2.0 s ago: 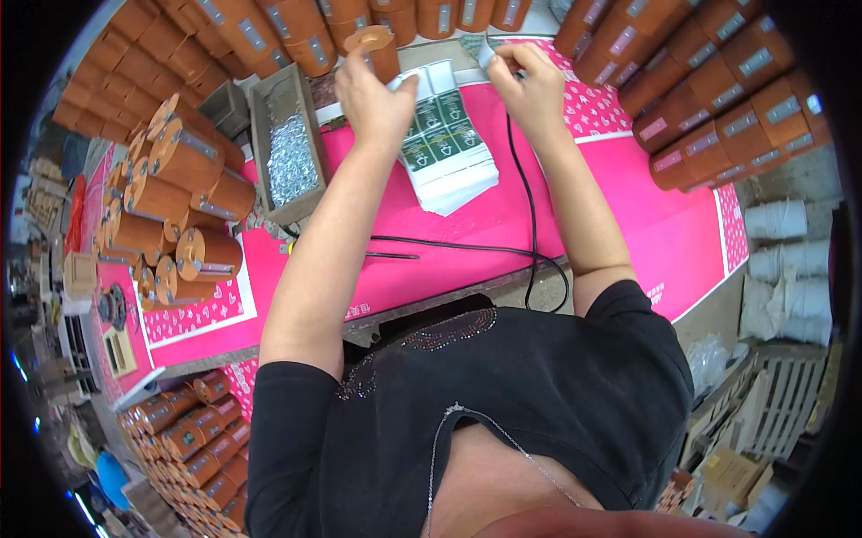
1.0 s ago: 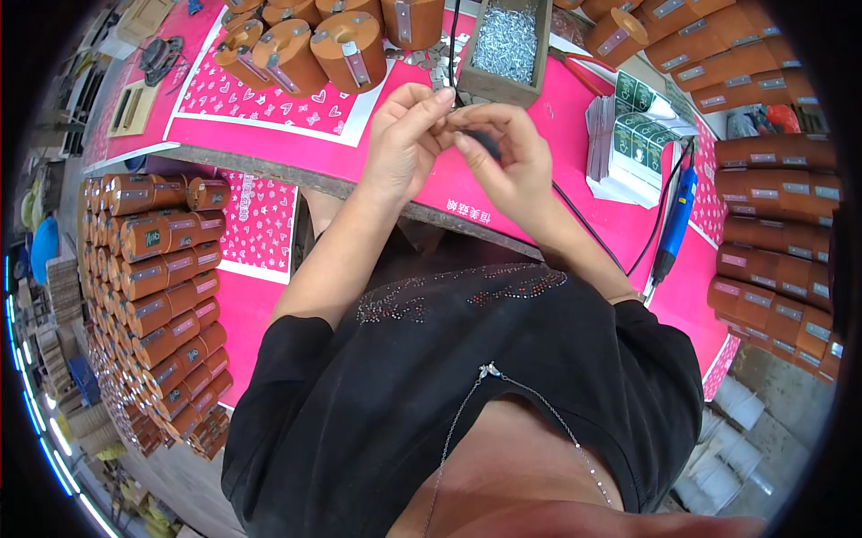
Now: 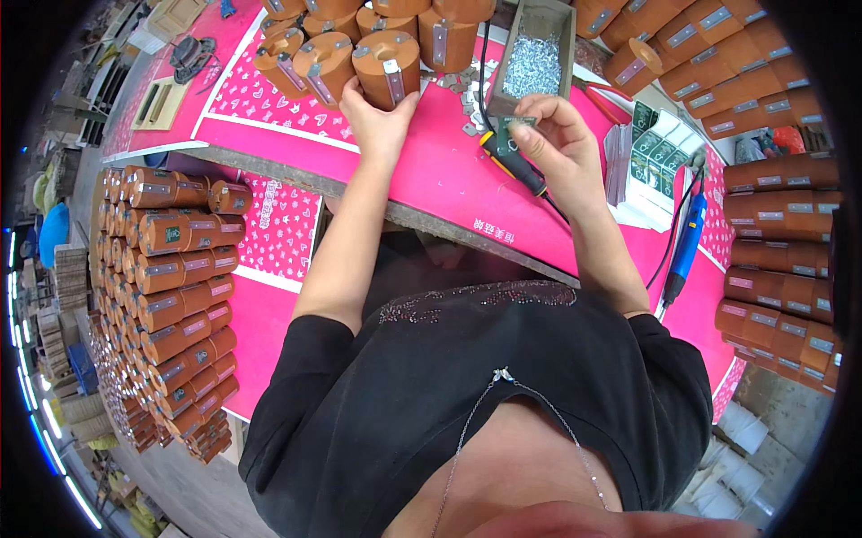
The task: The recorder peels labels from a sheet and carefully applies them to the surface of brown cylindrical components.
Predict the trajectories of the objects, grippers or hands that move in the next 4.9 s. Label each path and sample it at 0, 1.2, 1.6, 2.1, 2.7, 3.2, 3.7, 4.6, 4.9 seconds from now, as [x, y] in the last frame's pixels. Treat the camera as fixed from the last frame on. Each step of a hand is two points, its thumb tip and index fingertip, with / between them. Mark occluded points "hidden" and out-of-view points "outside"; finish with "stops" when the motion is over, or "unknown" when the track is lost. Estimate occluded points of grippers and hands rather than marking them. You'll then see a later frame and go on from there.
brown cylinder with metal brackets: [387, 69] [421, 171] [420, 168] [421, 168] [420, 168] [431, 183] [423, 189] [199, 99] [202, 96]
green label: [513, 133] [439, 166] [439, 160] [440, 159] [438, 158] [447, 171] [432, 179] hidden hidden
left hand: [415, 96]/[357, 80] [406, 182]/[397, 134] [426, 185]/[394, 133] [431, 184]/[395, 131] [440, 185]/[395, 129] [441, 199]/[410, 130] [403, 162]/[410, 126] [222, 93]/[190, 95] [231, 100]/[197, 111]
right hand: [516, 128]/[527, 122] [434, 159]/[443, 146] [434, 152]/[445, 147] [435, 151]/[448, 148] [436, 153]/[453, 148] [451, 124]/[482, 93] [432, 208]/[460, 89] [455, 140]/[453, 100] [473, 135]/[474, 110]

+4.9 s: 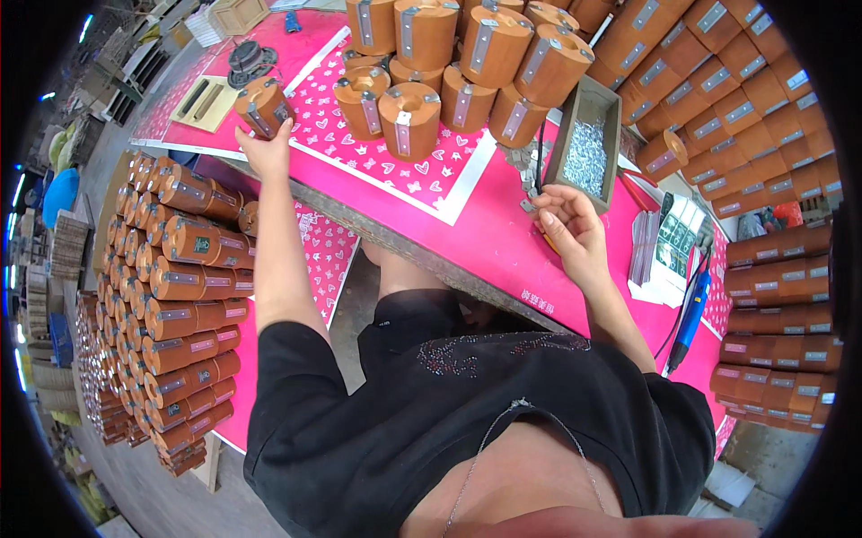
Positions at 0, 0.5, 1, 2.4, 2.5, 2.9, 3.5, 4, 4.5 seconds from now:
brown cylinder with metal brackets: [409, 120] [400, 115] [478, 162] [502, 219] stops
left hand: [291, 121]/[252, 122] [429, 132]/[368, 103] [490, 188]/[435, 127] [654, 238]/[658, 220] [652, 236]/[655, 219] [648, 231]/[643, 208] [649, 232]/[641, 194] [652, 237]/[652, 198] [650, 236]/[644, 202]
right hand: [545, 215]/[547, 191] [706, 241]/[709, 231] [680, 230]/[682, 223] [695, 210]/[692, 208] [691, 204]/[688, 204] [680, 240]/[685, 236] [663, 244]/[664, 233] stops

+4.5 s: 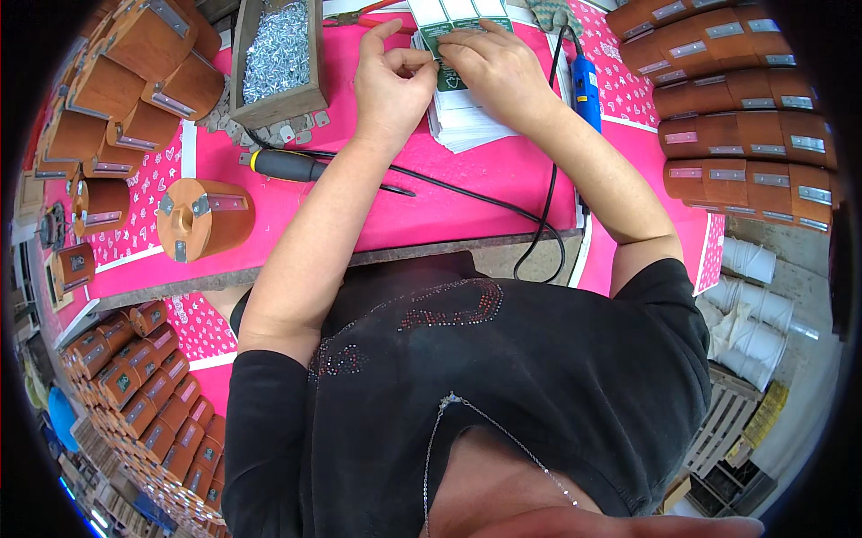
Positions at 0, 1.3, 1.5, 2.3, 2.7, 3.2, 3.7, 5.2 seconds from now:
brown cylinder with metal brackets: [206, 219] [206, 219] [206, 219] [206, 219] [208, 204] [223, 267] [226, 273] [231, 265]
green label: hidden outside [443, 33] [294, 194] [273, 238] [242, 247] [248, 244] [244, 249]
sheet of green labels: [461, 35] [479, 33] [468, 27] stops
left hand: [433, 63]/[395, 29] [448, 40]/[432, 26] [433, 36]/[451, 48] [266, 276]/[230, 255] [242, 229]/[193, 177] [204, 274]/[203, 215] [224, 291]/[201, 221] [201, 262]/[215, 215]
right hand: [456, 62]/[448, 52] [504, 2]/[499, 1] [458, 58]/[451, 35] [290, 209]/[288, 200] [256, 260]/[263, 241] [219, 265]/[233, 240] [221, 267]/[237, 244] [231, 287]/[215, 177]

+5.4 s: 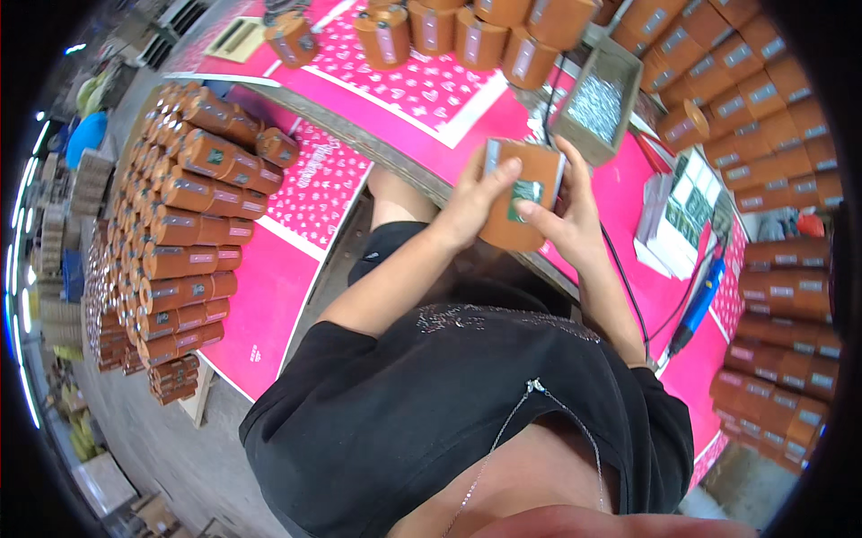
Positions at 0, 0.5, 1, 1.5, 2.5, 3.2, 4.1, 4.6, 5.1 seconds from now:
brown cylinder with metal brackets: [519, 194] [470, 149] [297, 58] [307, 56] stops
brown cylinder with metal brackets: [382, 38] [382, 38] [382, 38] [377, 20] [546, 154] stops
green label: [525, 202] [396, 113] [312, 70] [319, 63] stops
left hand: [510, 158]/[519, 147] [475, 184]/[449, 105] [321, 59]/[279, 50] [407, 35]/[343, 11] [550, 174]/[515, 80] [672, 192]/[671, 149] [671, 190]/[676, 160] [676, 195]/[684, 169] [671, 199]/[678, 166]
right hand: [518, 206]/[556, 142] [501, 172]/[525, 112] [531, 163]/[546, 125] [581, 172]/[595, 141] [710, 196]/[711, 198] [704, 214]/[711, 201] [690, 211]/[695, 207] [683, 214]/[688, 208] [680, 217]/[686, 207]

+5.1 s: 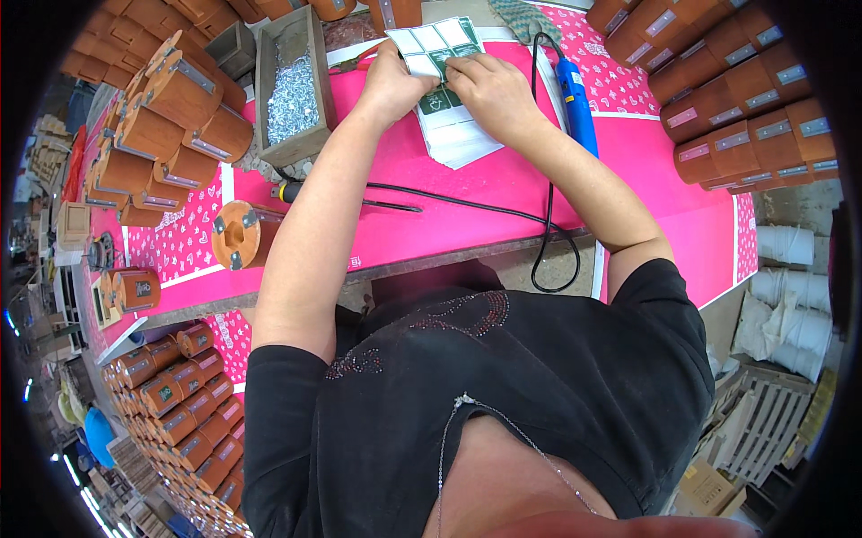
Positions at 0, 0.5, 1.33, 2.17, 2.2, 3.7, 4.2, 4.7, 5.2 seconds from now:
brown cylinder with metal brackets: [244, 235] [244, 235] [244, 235] [244, 235] [244, 235] [244, 235] [244, 235] [244, 235] [263, 222]
green label: hidden hidden hidden hidden hidden [470, 49] [416, 90] [345, 231] [299, 246]
left hand: [437, 79]/[414, 45] [435, 74]/[420, 43] [436, 78]/[418, 46] [439, 80]/[417, 48] [439, 80]/[417, 48] [436, 74]/[411, 45] [425, 101]/[426, 102] [364, 241]/[357, 215] [293, 251]/[237, 213]
right hand: [458, 86]/[453, 72] [462, 87]/[463, 82] [460, 88]/[461, 85] [454, 85]/[454, 82] [454, 85]/[454, 82] [486, 58]/[488, 57] [430, 129]/[432, 117] [364, 207]/[365, 201] [310, 219]/[312, 209]

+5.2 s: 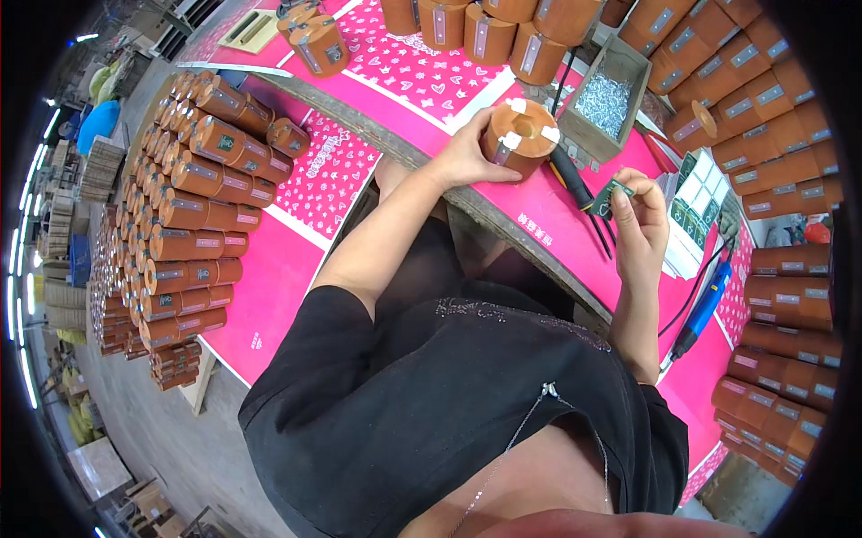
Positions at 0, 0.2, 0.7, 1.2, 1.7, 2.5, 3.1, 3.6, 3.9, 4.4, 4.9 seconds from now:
brown cylinder with metal brackets: [519, 139] [514, 142] [512, 168] [513, 175] [515, 178] [512, 184] [464, 121] outside outside [352, 9] [352, 9]
green label: [607, 200] [608, 180] [533, 172] [529, 177] [530, 180] [514, 190] [394, 34] outside [349, 5] [353, 13] [353, 13]
left hand: [520, 180]/[505, 109] [518, 154]/[513, 109] [501, 161]/[503, 129] [517, 183]/[502, 130] [526, 194]/[506, 131] [488, 145]/[507, 133] [462, 157]/[455, 69] outside outside outside outside
right hand: [617, 195]/[623, 192] [616, 176]/[620, 170] [532, 159]/[538, 157] [527, 169]/[538, 169] [527, 174]/[543, 170] [506, 195]/[556, 121] [491, 149]/[510, 97] [530, 160]/[535, 134] [543, 157]/[545, 137] [560, 150]/[560, 136] [609, 173]/[611, 159]

